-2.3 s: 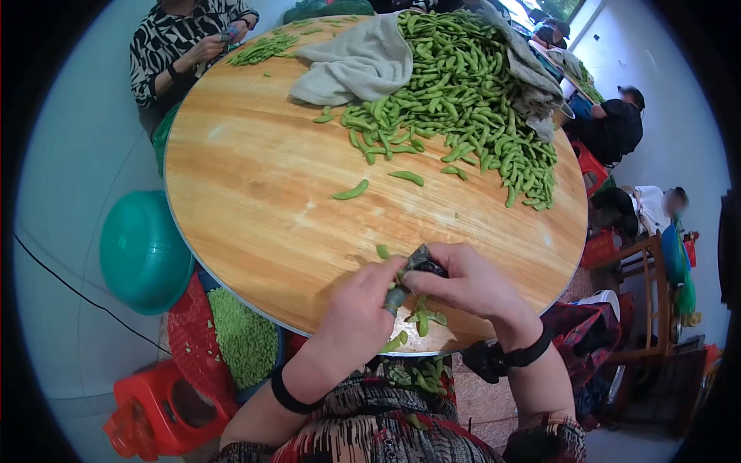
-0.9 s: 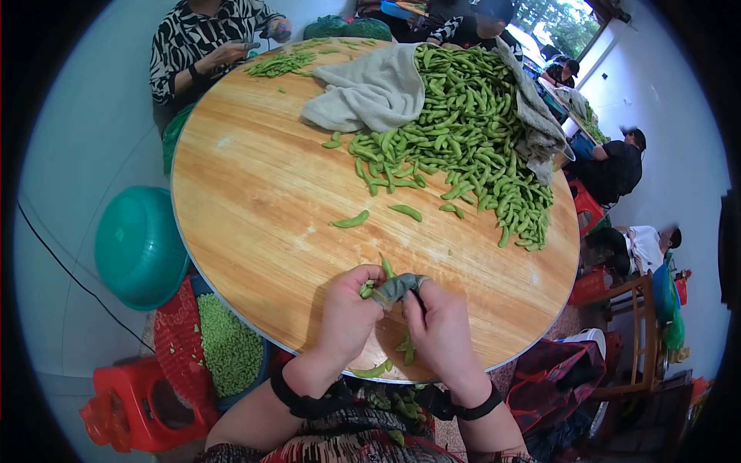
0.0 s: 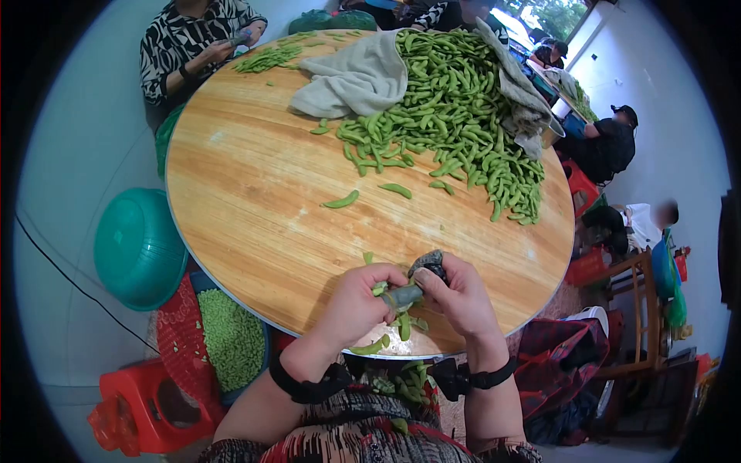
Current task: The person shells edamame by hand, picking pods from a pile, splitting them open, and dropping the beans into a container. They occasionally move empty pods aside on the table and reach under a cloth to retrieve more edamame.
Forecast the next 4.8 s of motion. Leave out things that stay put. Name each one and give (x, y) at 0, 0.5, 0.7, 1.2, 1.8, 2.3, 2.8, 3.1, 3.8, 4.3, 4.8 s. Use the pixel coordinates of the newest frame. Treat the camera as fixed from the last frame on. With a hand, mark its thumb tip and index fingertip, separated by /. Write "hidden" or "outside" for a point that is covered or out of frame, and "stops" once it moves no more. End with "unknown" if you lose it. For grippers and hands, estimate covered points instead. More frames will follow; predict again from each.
small black-handled shelling blade: (432, 270) (441, 284) (434, 291) (439, 296) (489, 268) (420, 299) (420, 287) (433, 291) (398, 265) (382, 209) (438, 296)
green edamame pod: (399, 292) (413, 286) (413, 302) (420, 295) (430, 285) hidden hidden hidden hidden hidden hidden
green edamame pod: hidden hidden hidden hidden (460, 247) (384, 265) (388, 271) (400, 267) (405, 310) (405, 310) hidden
curved green edamame pod: (343, 201) (343, 201) (343, 201) (343, 201) (343, 201) (343, 201) (343, 201) (343, 201) (343, 201) (349, 213) (393, 269)
handful of shelled green beans: (379, 288) (381, 288) (379, 290) (382, 293) (379, 286) (381, 283) (383, 279) (385, 277) (208, 305) hidden hidden
left hand: (405, 297)/(409, 291) (406, 295)/(410, 276) (402, 301)/(413, 283) (409, 296)/(422, 279) (389, 266)/(396, 248) (390, 272)/(393, 260) (393, 285)/(400, 279) (404, 277)/(407, 275) (201, 278)/(199, 257) (179, 291)/(174, 273) (405, 266)/(405, 258)
right hand: (419, 272)/(418, 280) (429, 288)/(432, 285) (422, 296)/(415, 307) (426, 310)/(439, 302) (463, 278)/(467, 277) (418, 286)/(411, 306) (416, 291)/(411, 305) (419, 290)/(412, 298) (392, 281)/(387, 265) (370, 219)/(375, 217) (435, 283)/(430, 303)

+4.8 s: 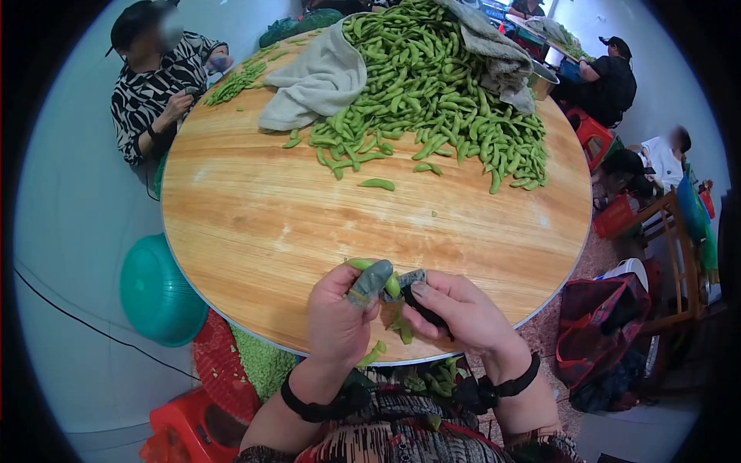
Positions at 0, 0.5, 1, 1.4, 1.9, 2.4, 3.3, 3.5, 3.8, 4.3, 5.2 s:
small black-handled shelling blade: (419, 302) (442, 295) (449, 298) (445, 281) (433, 283) (420, 230) (401, 162) (448, 195) (449, 256) (427, 322) (436, 272)
curved green edamame pod: (377, 274) (403, 283) (409, 277) (418, 297) (413, 292) (404, 297) (404, 297) (423, 322) (428, 348) hidden hidden
bunch of green edamame pods: (514, 159) (514, 159) (514, 159) (514, 159) (514, 159) (517, 162) (378, 195) (377, 205) stops
green edamame pod: hidden hidden hidden hidden hidden hidden hidden (427, 250) (426, 253) (393, 289) (401, 289)
left hand: (378, 275)/(379, 265) (422, 288)/(423, 284) (410, 295)/(419, 267) (412, 306)/(423, 262) (403, 304)/(412, 279) (386, 301)/(388, 285) (365, 324)/(394, 293) (379, 353)/(414, 334) (403, 316)/(413, 294) (389, 286)/(396, 285) (405, 309)/(408, 263)
right hand: (414, 289)/(412, 311) (438, 287)/(431, 301) (442, 288)/(434, 302) (428, 284)/(423, 294) (421, 267)/(419, 280) (550, 163)/(549, 167) (384, 170)/(396, 161) (432, 203)/(446, 202) (442, 267)/(459, 261) (421, 309)/(420, 330) (429, 270)/(427, 280)

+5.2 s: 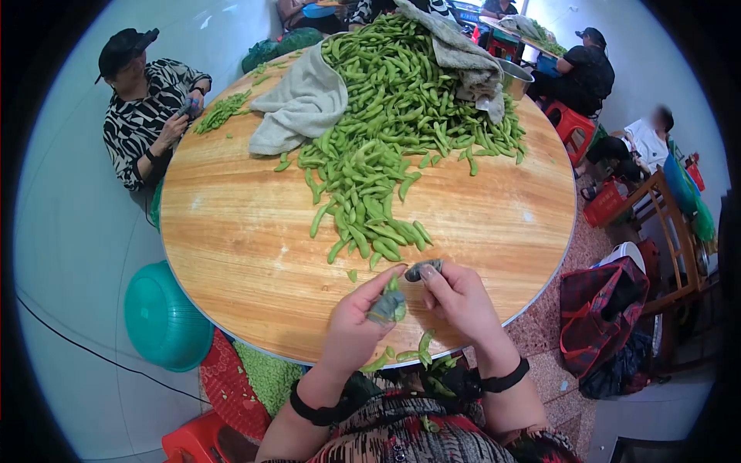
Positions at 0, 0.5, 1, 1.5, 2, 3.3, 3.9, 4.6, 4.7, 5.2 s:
small black-handled shelling blade: (426, 275) (422, 298) (423, 302) (420, 272) (411, 320) (427, 304) (433, 235) (421, 325) stops
green edamame pod: (395, 294) (402, 322) (408, 367) hidden hidden hidden hidden hidden hidden hidden
green edamame pod: hidden hidden (373, 255) (388, 274) (378, 289) (399, 324) (415, 354) hidden hidden hidden
green edamame pod: (423, 233) (423, 233) (423, 233) (423, 233) (423, 233) (423, 233) (418, 236) (399, 314) (399, 316) (399, 326)
left hand: (400, 311)/(399, 270) (401, 314)/(409, 294) (362, 318)/(360, 306) (368, 302)/(377, 276) (376, 298)/(381, 289) (389, 331)/(400, 288) (358, 290)/(367, 293) (387, 304)/(394, 294) (389, 306)/(395, 298) (395, 330)/(395, 315)
right hand: (419, 274)/(419, 283) (416, 287)/(414, 297) (415, 301)/(419, 309) (408, 280)/(425, 277) (405, 306)/(406, 325) (408, 316)/(408, 319) (428, 246)/(439, 238) (419, 312)/(417, 333) (420, 315)/(416, 336) (410, 324)/(403, 339)

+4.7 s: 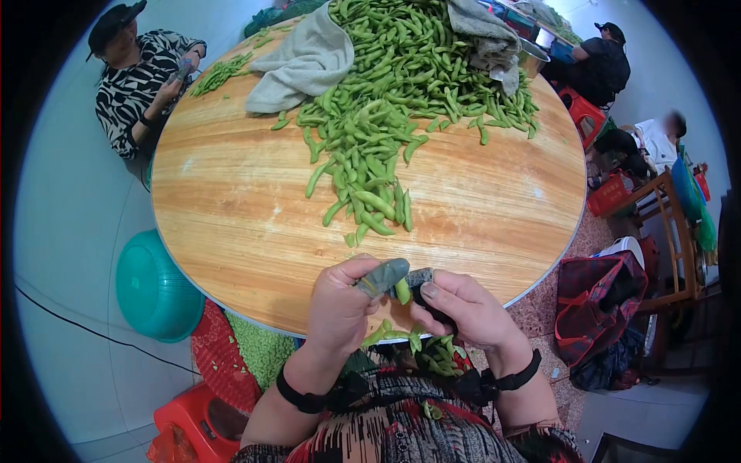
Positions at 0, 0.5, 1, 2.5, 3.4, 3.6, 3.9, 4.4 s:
small black-handled shelling blade: (427, 302) (423, 301) (396, 280) hidden (409, 297) (410, 309) (416, 295) (418, 292)
green edamame pod: (401, 287) (399, 297) (378, 272) hidden hidden hidden hidden hidden
green edamame pod: (376, 226) (376, 226) (376, 226) (349, 239) (372, 272) (376, 288) stops
left hand: (389, 275)/(396, 266) (396, 303)/(396, 285) (374, 276)/(380, 240) (253, 356)/(231, 331) (373, 273)/(374, 279) (380, 290)/(378, 291) (390, 297)/(382, 283) (373, 301)/(378, 262)
right hand: (424, 286)/(419, 311) (413, 297)/(404, 313) (383, 274)/(396, 277) (347, 250)/(375, 243) (401, 287)/(407, 312) (399, 296)/(401, 315) (392, 292)/(392, 305) (394, 293)/(399, 293)

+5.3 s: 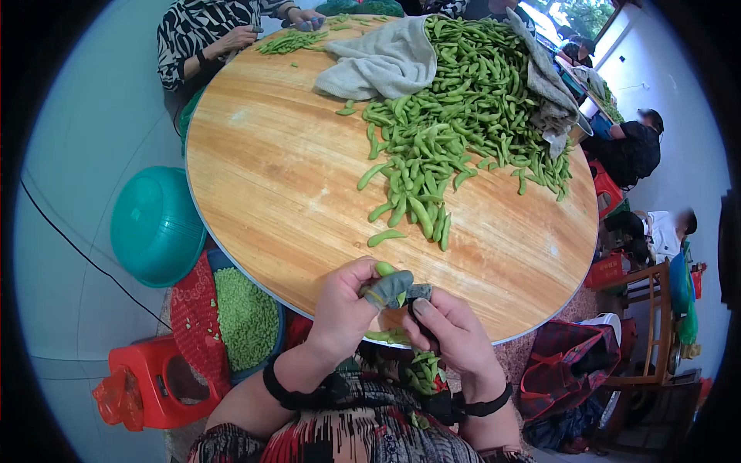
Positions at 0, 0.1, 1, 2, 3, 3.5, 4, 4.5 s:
small black-handled shelling blade: (419, 316) (417, 317) hidden (441, 317) (484, 270) (453, 275) (444, 285) (434, 296)
green edamame pod: (389, 277) (390, 279) (370, 290) hidden hidden hidden hidden hidden
green edamame pod: (386, 236) (386, 236) (378, 238) (409, 279) (421, 280) (429, 276) (409, 300) hidden
left hand: (389, 303)/(403, 279) (392, 301)/(400, 283) (345, 300)/(366, 257) (417, 290)/(415, 285) (415, 290)/(433, 253) (409, 285)/(422, 249) (360, 278)/(374, 263) (389, 270)/(405, 272)
right hand: (420, 301)/(415, 323) (414, 304)/(407, 320) (380, 240)/(401, 245) (441, 301)/(429, 318) (464, 272)/(455, 270) (444, 265)/(443, 268) (399, 331)/(415, 325) (409, 294)/(415, 282)

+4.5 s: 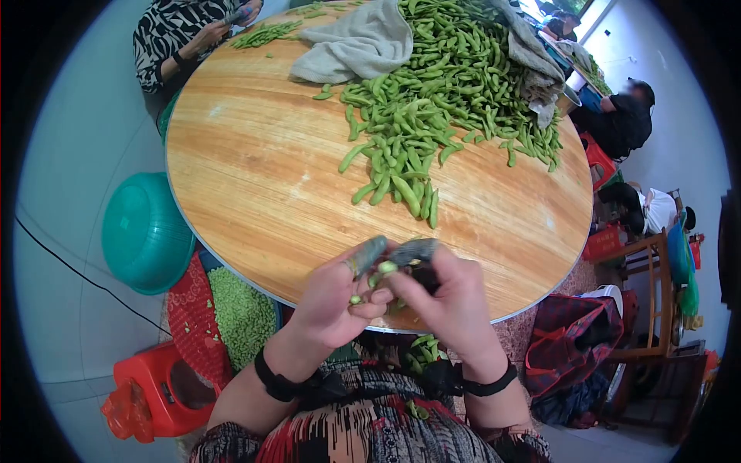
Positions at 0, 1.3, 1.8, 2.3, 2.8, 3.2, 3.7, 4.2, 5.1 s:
small black-handled shelling blade: (424, 275) (432, 288) (439, 281) (449, 247) (438, 256) (443, 247) (438, 267) (432, 287) (434, 265)
green edamame pod: (434, 210) (404, 255) (395, 253) (406, 252) (406, 274) (411, 259) hidden hidden hidden
green edamame pod: hidden (403, 207) (403, 207) (403, 207) (403, 207) (403, 207) (411, 198) (406, 249) (406, 246)
left hand: (374, 251)/(391, 253) (406, 250)/(412, 245) (413, 267)/(412, 248) (407, 268)/(408, 221) (413, 264)/(429, 234) (397, 269)/(417, 227) (368, 244)/(377, 231) (401, 256)/(411, 242) (412, 246)/(419, 248)
right hand: (396, 275)/(403, 262) (431, 272)/(420, 289) (421, 273)/(422, 280) (427, 250)/(426, 258) (415, 256)/(413, 251) (428, 243)/(425, 244) (398, 216)/(425, 218) (431, 274)/(422, 292) (423, 270)/(416, 277)

